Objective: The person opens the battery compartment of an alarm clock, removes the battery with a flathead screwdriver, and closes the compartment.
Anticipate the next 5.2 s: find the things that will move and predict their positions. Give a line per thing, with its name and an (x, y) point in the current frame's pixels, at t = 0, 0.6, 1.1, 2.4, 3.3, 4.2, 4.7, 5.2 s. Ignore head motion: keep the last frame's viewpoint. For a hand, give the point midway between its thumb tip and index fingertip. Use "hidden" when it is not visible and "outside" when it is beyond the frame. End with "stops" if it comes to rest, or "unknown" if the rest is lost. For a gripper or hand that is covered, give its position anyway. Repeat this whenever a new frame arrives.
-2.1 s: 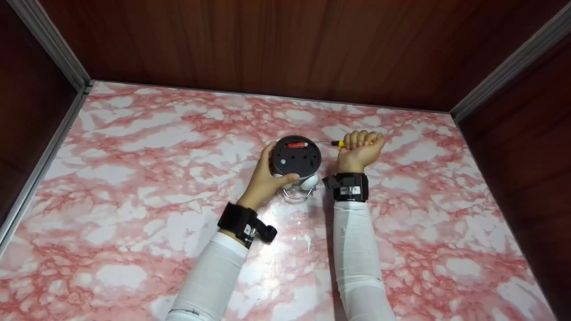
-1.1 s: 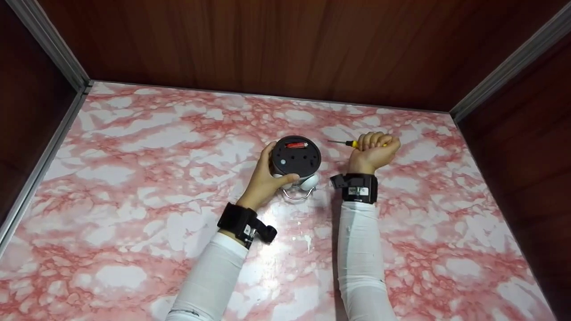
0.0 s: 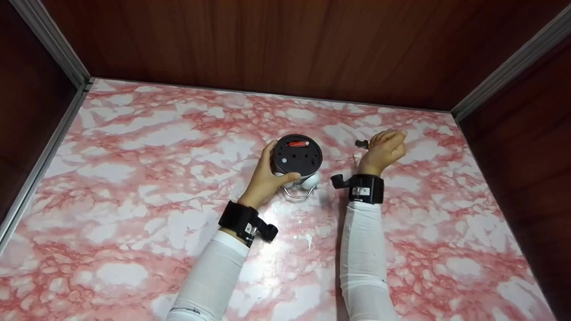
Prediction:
right hand: (397, 136) (387, 132) (376, 131) (364, 148) (364, 154) (360, 156) stops

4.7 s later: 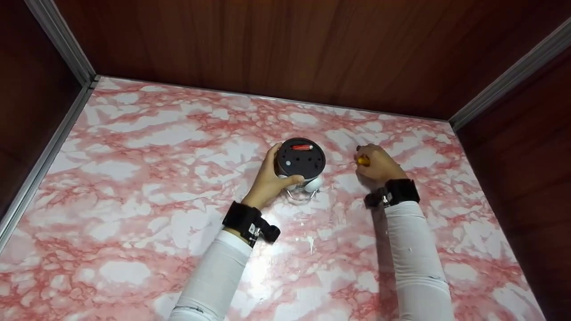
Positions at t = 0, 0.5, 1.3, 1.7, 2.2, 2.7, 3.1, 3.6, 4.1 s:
right hand: (360, 161) (361, 162) (361, 162) (360, 163) (361, 162) (360, 161) (356, 161) (350, 156) (338, 147)

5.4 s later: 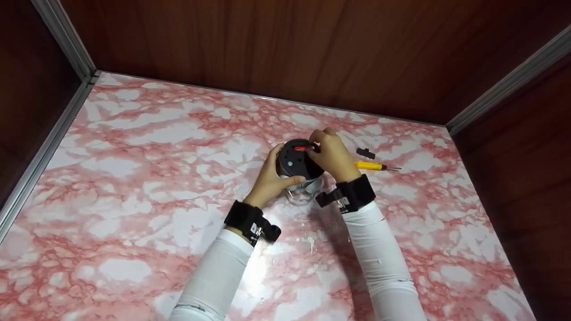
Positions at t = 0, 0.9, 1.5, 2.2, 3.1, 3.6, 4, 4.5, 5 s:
right hand: (315, 145) (305, 144) (305, 143) (306, 141) (304, 139) (300, 139) (300, 137) (304, 137) (307, 137)

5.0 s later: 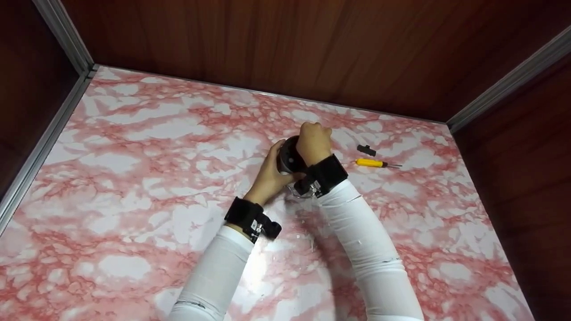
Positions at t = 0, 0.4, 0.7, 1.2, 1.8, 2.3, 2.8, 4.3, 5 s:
red battery: hidden hidden hidden hidden hidden hidden hidden (343, 141) (365, 151)
right hand: (308, 133) (310, 134) (310, 135) (312, 137) (310, 139) (310, 140) (310, 142) (342, 138) (365, 148)

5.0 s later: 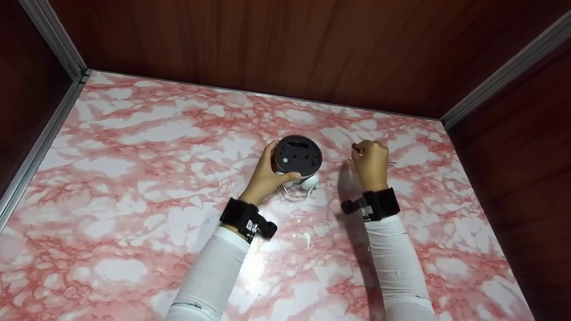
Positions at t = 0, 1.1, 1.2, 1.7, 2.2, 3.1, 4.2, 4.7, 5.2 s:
red battery: (359, 149) (382, 169) stops
right hand: (359, 146) (383, 168) (385, 170) (386, 172) (386, 169) stops

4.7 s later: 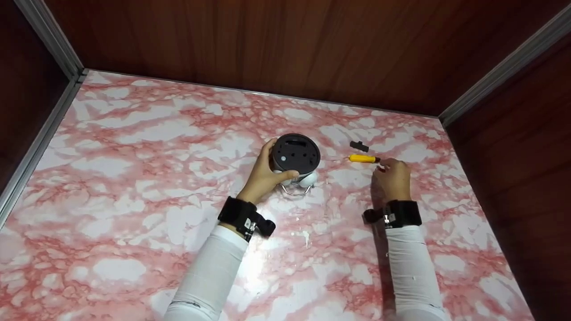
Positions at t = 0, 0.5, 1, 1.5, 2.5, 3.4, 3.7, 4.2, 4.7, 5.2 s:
right hand: (382, 164) (383, 163) (381, 157) (377, 144) (361, 140) stops

